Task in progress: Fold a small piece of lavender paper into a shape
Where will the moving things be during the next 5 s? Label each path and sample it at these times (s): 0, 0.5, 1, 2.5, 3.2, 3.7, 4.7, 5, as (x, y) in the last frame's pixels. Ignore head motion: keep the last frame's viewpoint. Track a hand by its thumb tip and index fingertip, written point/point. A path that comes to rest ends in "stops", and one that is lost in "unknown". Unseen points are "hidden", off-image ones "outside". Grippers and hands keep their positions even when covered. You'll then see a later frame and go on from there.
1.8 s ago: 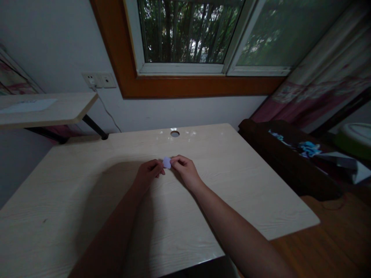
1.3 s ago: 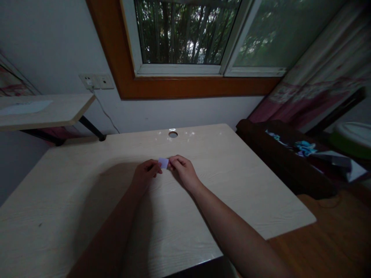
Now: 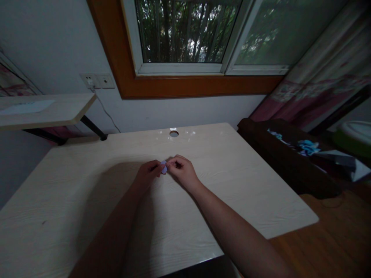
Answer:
left hand: (164, 165)/(164, 172) (161, 161)/(160, 166) (162, 162)/(161, 167) (160, 162)/(161, 169) (162, 162)/(161, 168) (163, 163)/(162, 169) (158, 161)/(158, 164) (158, 160)/(158, 163)

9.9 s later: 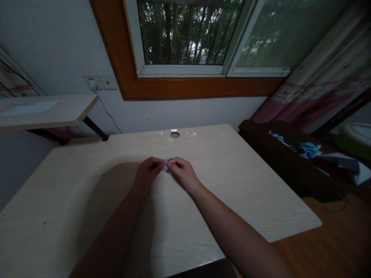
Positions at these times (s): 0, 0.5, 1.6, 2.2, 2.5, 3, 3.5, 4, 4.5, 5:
left hand: (164, 165)/(164, 163) (164, 165)/(165, 163) (165, 166)/(161, 156) (167, 168)/(163, 156) (165, 166)/(160, 154) (161, 162)/(162, 160) (162, 163)/(162, 165) stops
right hand: (168, 164)/(167, 166) (168, 163)/(168, 166) (168, 164)/(168, 166) (168, 163)/(168, 165) (169, 162)/(169, 165) (171, 160)/(171, 163) (170, 162)/(170, 164) (169, 163)/(168, 165) (171, 160)/(170, 162) (176, 156)/(173, 158)

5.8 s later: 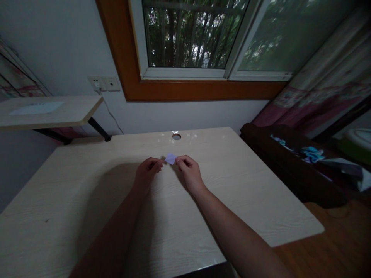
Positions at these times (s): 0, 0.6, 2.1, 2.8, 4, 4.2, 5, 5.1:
small folded lavender paper: (170, 159) (170, 159) (166, 169) (166, 168) (157, 166) stops
left hand: (162, 162)/(163, 164) (162, 162)/(161, 159) (166, 169)/(166, 174) (165, 170)/(166, 174) (153, 166)/(153, 172) (153, 166)/(153, 172) (153, 163)/(153, 166) (153, 163)/(153, 166)
right hand: (177, 160)/(175, 162) (177, 160)/(175, 163) (170, 166)/(168, 169) (169, 166)/(167, 169) (166, 166)/(164, 165) (165, 160)/(163, 159) (162, 162)/(161, 160) (162, 162)/(161, 160)

